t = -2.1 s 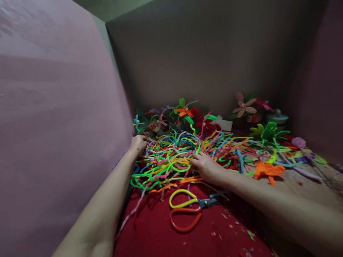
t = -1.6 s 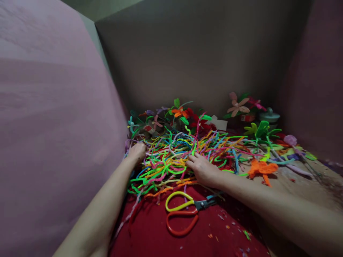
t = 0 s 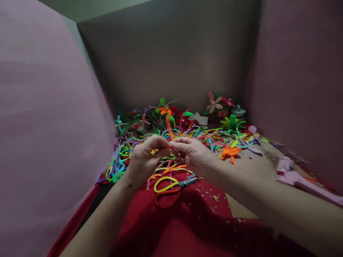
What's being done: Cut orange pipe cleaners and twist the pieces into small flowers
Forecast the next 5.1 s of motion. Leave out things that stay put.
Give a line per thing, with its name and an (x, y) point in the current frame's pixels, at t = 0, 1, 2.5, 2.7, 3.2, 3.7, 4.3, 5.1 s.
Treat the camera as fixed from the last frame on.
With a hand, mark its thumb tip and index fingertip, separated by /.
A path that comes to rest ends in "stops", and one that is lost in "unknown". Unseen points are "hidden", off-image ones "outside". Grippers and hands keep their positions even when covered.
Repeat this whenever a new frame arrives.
orange pipe cleaner: (170, 133) (215, 169) (214, 172) (214, 173) (213, 174) (214, 177) (216, 173) (215, 174)
left hand: (170, 149)/(167, 148) (210, 176)/(206, 185) (208, 180)/(207, 176) (205, 181)/(211, 179) (206, 178)/(209, 177) (214, 182)/(210, 179) (214, 182)/(211, 183) (208, 181)/(207, 180)
right hand: (171, 142)/(173, 146) (224, 141)/(232, 157) (211, 173)/(214, 176) (212, 174)/(214, 177) (214, 176)/(213, 175) (216, 179)/(216, 179) (214, 176)/(216, 177) (214, 174)/(216, 181)

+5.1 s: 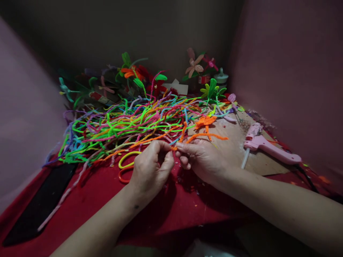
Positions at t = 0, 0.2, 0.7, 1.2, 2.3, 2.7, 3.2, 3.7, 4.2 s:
orange pipe cleaner: (179, 145) (178, 146) (176, 145) (177, 145) (173, 154) (171, 158) (172, 158) stops
left hand: (171, 153)/(171, 153) (174, 152)/(172, 154) (166, 151)/(164, 151) (164, 147)/(161, 149) (173, 157)/(173, 155) (173, 156)/(169, 167) (175, 162)/(171, 164) (143, 159)/(141, 160) (134, 166)/(129, 171)
right hand: (176, 146)/(178, 152) (175, 147)/(178, 152) (173, 149)/(173, 154) (170, 152)/(175, 157) (176, 154)/(176, 162) (172, 157)/(178, 161) (175, 159)/(179, 164) (176, 155)/(183, 157) (177, 152)/(183, 153)

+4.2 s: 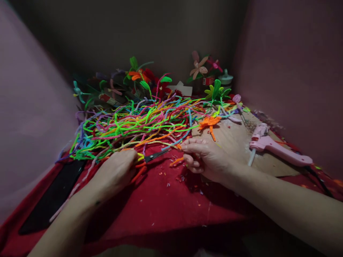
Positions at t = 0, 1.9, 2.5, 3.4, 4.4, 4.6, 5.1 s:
orange pipe cleaner: (178, 153) (180, 156) (175, 151) (170, 151) (169, 146) (171, 143) (172, 140)
scissors with yellow and red handles: (141, 161) (137, 159) (121, 168) stops
left hand: (139, 164)/(134, 168) (145, 161)/(148, 153) (168, 147)/(171, 149) (170, 143)/(170, 146) (169, 146)/(169, 142) (172, 145)/(173, 142) (171, 140)/(170, 145)
right hand: (181, 149)/(187, 151) (184, 135)/(179, 150) (179, 154)/(179, 159) (174, 158)/(175, 171) (174, 147)/(171, 152) (173, 144)/(172, 150) (171, 144)/(176, 148)

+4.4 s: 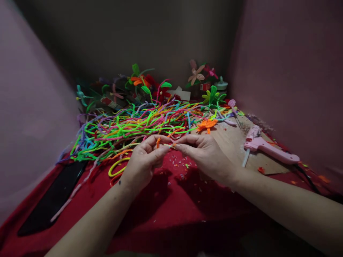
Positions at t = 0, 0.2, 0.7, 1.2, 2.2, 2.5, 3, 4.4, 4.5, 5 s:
orange pipe cleaner: (170, 146) (172, 143) (173, 140) (172, 139) (174, 145) (175, 146) (173, 146) hidden hidden hidden
left hand: (170, 145)/(170, 142) (173, 145)/(173, 142) (173, 139)/(171, 144) (169, 143)/(167, 149) (174, 146)/(174, 146) (175, 146)/(174, 149) (174, 147)/(173, 147) (171, 157)/(175, 150) (172, 158)/(176, 149) (171, 156)/(179, 147)
right hand: (175, 146)/(172, 150) (174, 143)/(173, 149) (172, 144)/(177, 147) (176, 141)/(180, 145) (174, 146)/(178, 152) (175, 149)/(177, 152) (173, 146)/(178, 153) (176, 147)/(178, 153) (176, 145)/(178, 152) (177, 145)/(181, 149)

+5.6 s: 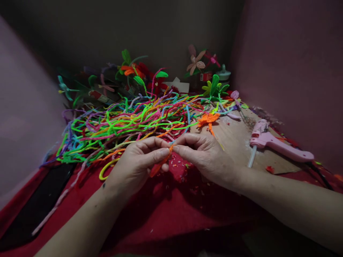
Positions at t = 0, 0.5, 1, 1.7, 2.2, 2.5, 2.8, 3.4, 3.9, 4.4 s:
orange pipe cleaner: (167, 154) (171, 151) (172, 151) (170, 154) (170, 154) (170, 155) (170, 156) (171, 158) (176, 164) (182, 165)
left hand: (170, 152)/(170, 149) (173, 153)/(172, 150) (174, 154)/(173, 151) (173, 157)/(171, 161) (172, 156)/(167, 164) (172, 159)/(166, 166) (171, 159)/(167, 165) (169, 162)/(165, 167) (174, 168)/(167, 174) (174, 166)/(169, 171)
right hand: (175, 148)/(174, 157) (176, 150)/(171, 159) (175, 150)/(175, 160) (176, 151)/(175, 163) (176, 152)/(171, 157) (176, 155)/(171, 159) (177, 154)/(171, 158) (173, 155)/(172, 160) (172, 160)/(176, 166) (168, 160)/(176, 162)

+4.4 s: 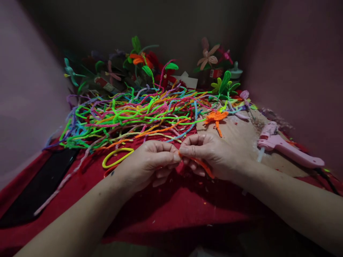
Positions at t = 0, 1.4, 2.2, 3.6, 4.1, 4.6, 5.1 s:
orange pipe cleaner: (190, 158) (189, 153) (209, 169) (176, 166) (166, 172) (179, 153) (171, 166)
left hand: (181, 159)/(176, 164) (179, 151)/(177, 159) (176, 154)/(182, 153) (180, 150)/(186, 159) (184, 156)/(179, 167) (182, 159)/(179, 165) (173, 156)/(176, 162)
right hand: (177, 152)/(184, 156) (178, 155)/(179, 152) (184, 154)/(181, 152) (187, 152)/(183, 158) (187, 153)/(183, 160) (187, 155)/(184, 160) (182, 150)/(184, 157)

